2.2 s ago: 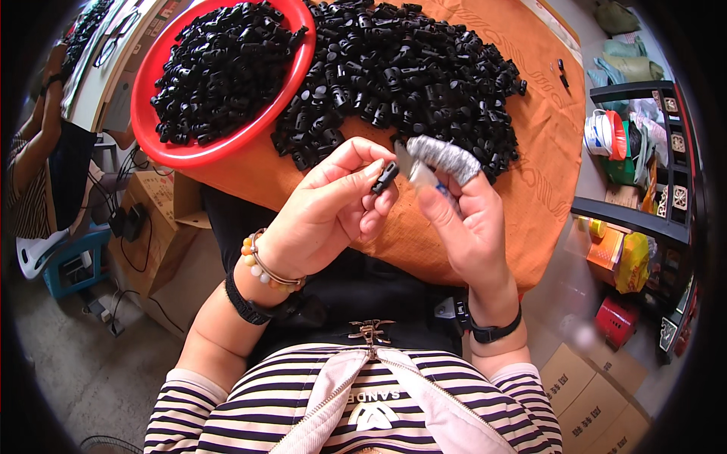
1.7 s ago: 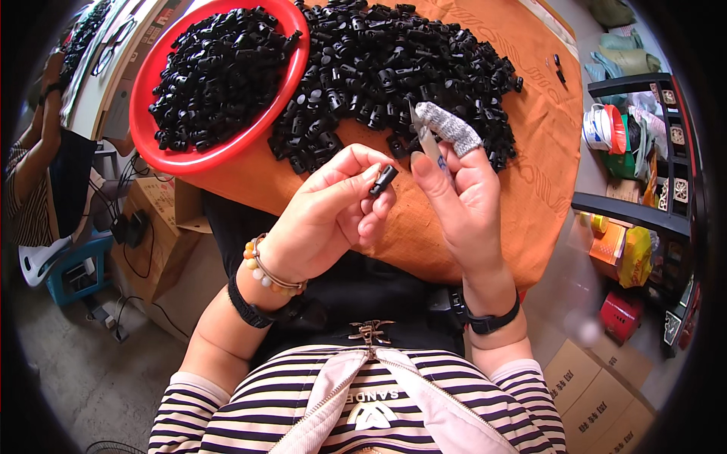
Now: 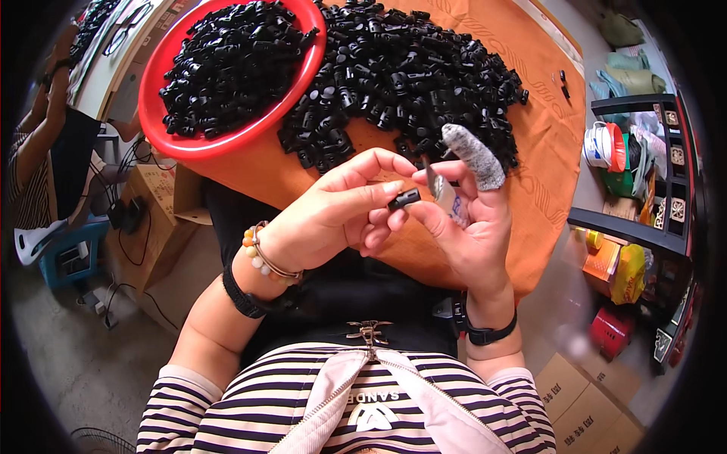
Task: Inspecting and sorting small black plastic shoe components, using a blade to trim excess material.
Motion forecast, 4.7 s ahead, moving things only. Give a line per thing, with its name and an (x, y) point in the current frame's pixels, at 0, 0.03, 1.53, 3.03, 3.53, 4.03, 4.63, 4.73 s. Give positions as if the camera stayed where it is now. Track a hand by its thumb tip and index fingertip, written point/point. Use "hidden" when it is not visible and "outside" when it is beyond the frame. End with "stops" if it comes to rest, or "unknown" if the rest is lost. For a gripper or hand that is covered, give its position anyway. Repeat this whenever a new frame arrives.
small utility knife with white and blue wrapped handle: (444, 194) (446, 191) (410, 204) (428, 174) (449, 143) (499, 193) (489, 202) (491, 202)
small black plastic cylinder part: (403, 200) (400, 195) (388, 177) (386, 176) (386, 179) (217, 76) hidden hidden
left hand: (393, 184)/(410, 175) (387, 183)/(406, 170) (368, 171)/(388, 165) (374, 170)/(390, 155) (372, 170)/(390, 160) (195, 97)/(211, 69) (372, 174)/(380, 172) (403, 196)/(410, 192)
right hand: (417, 212)/(450, 138) (417, 207)/(454, 131) (403, 212)/(409, 170) (419, 187)/(430, 142) (437, 157)/(452, 114) (487, 192)/(516, 165) (473, 206)/(500, 168) (469, 210)/(502, 165)

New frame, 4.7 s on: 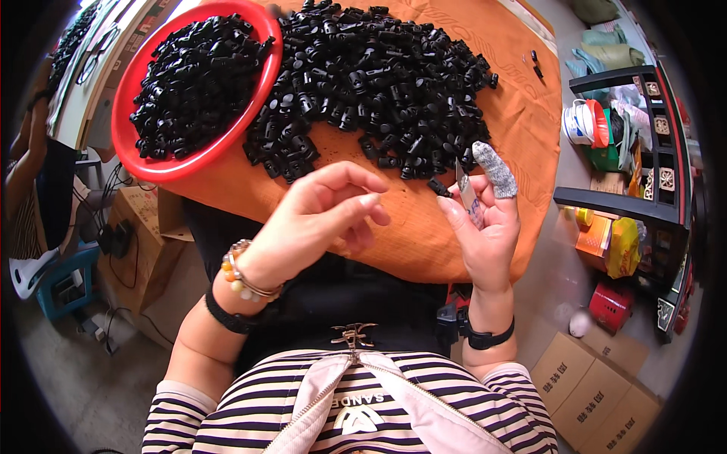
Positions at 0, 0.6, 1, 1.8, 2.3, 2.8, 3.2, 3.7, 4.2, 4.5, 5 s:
small utility knife with white and blue wrapped handle: (467, 192) (403, 194) (375, 203) (377, 196) (371, 206) (373, 205) (377, 197) (372, 205) (372, 205) (374, 208) (383, 189)
small black plastic cylinder part: (440, 188) (356, 178) (344, 172) (348, 184) (346, 181) (350, 177) (347, 185) (350, 177) (350, 178) (351, 181) (345, 187)
left hand: (373, 195)/(381, 191) (341, 165)/(362, 170) (332, 154)/(350, 156) (336, 162)/(348, 169) (332, 157)/(345, 167) (336, 158)/(345, 164) (338, 163)/(341, 169) (337, 160)/(341, 163) stops
right hand: (445, 203)/(476, 153) (398, 212)/(410, 157) (369, 218)/(375, 167) (371, 212)/(375, 165) (366, 221)/(371, 171) (365, 224)/(372, 168) (372, 214)/(376, 164) (370, 216)/(373, 168) (371, 219)/(373, 169) (373, 221)/(375, 169) (378, 209)/(377, 161)

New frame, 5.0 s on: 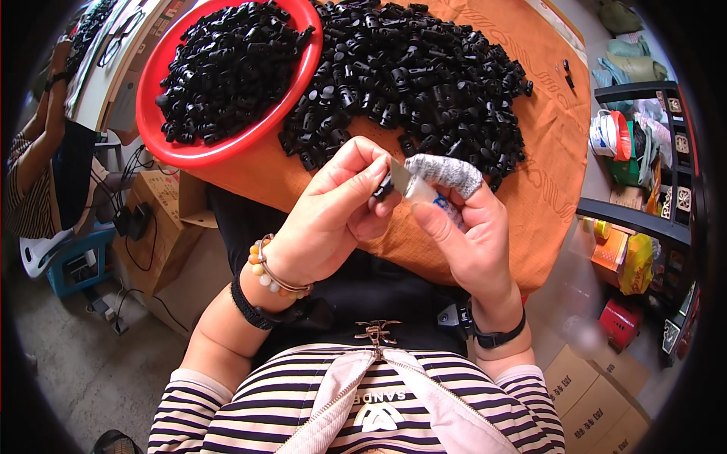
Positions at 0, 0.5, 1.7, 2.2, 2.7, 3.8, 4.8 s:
small utility knife with white and blue wrapped handle: (423, 191) (439, 148) (458, 211) (427, 204) (415, 210) (421, 204) (529, 170)
small black plastic cylinder part: (385, 186) (372, 177) hidden hidden hidden hidden hidden
small black plastic cylinder part: hidden hidden (433, 212) (390, 181) (394, 182) (391, 192) hidden
left hand: (375, 159)/(387, 165) (359, 159)/(375, 164) (425, 197)/(427, 185) (378, 163)/(399, 158) (375, 166)/(390, 167) (381, 174)/(387, 173) (187, 86)/(208, 49)
right hand: (417, 211)/(418, 162) (419, 168)/(447, 113) (432, 225)/(472, 156) (432, 219)/(430, 172) (412, 223)/(415, 173) (418, 222)/(422, 172) (517, 172)/(545, 149)

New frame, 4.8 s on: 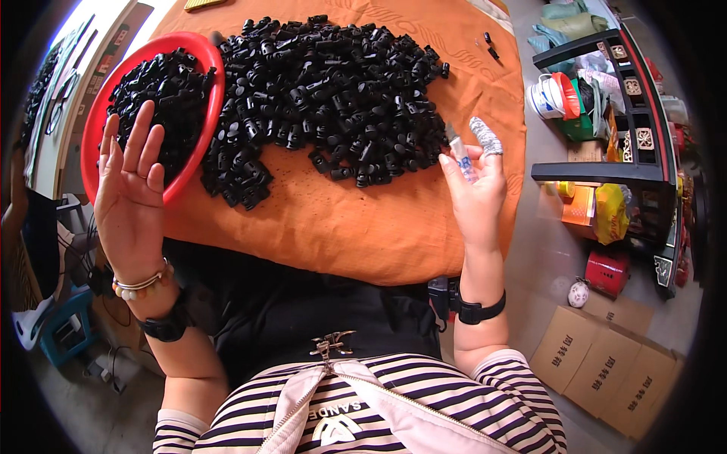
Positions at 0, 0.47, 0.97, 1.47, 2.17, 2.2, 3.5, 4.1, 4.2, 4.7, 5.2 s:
small utility knife with white and blue wrapped handle: (459, 152) (450, 153) (370, 196) (329, 216) (312, 223) (312, 223) (316, 214) (311, 226) (311, 226) (309, 225) (317, 215)
small black plastic cylinder part: hidden (439, 154) (336, 210) (278, 194) (287, 201) (286, 201) (284, 207) (285, 202) (285, 202) (284, 204) (281, 211)
left hand: (112, 154)/(126, 113) (264, 183)/(280, 163) (320, 197)/(342, 190) (257, 174)/(281, 172) (268, 179)/(285, 188) stops
right hand: (446, 157)/(471, 127) (444, 161)/(463, 130) (351, 213)/(362, 148) (328, 231)/(324, 177) (311, 234)/(306, 184) (311, 234)/(306, 185) (314, 228)/(310, 186) (311, 240)/(307, 185) (311, 239)/(307, 186) (314, 237)/(304, 191) (317, 230)/(309, 189)

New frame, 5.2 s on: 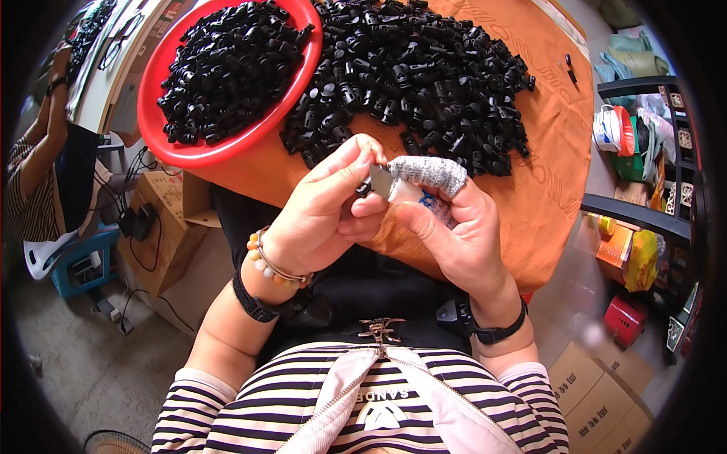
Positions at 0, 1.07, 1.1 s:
small utility knife with white and blue wrapped handle: (407, 194) (505, 163) (507, 161)
left hand: (362, 148)/(378, 165) (189, 89)/(202, 61) (197, 92)/(211, 62)
right hand: (405, 209)/(403, 167) (495, 170)/(520, 139) (494, 170)/(520, 138)

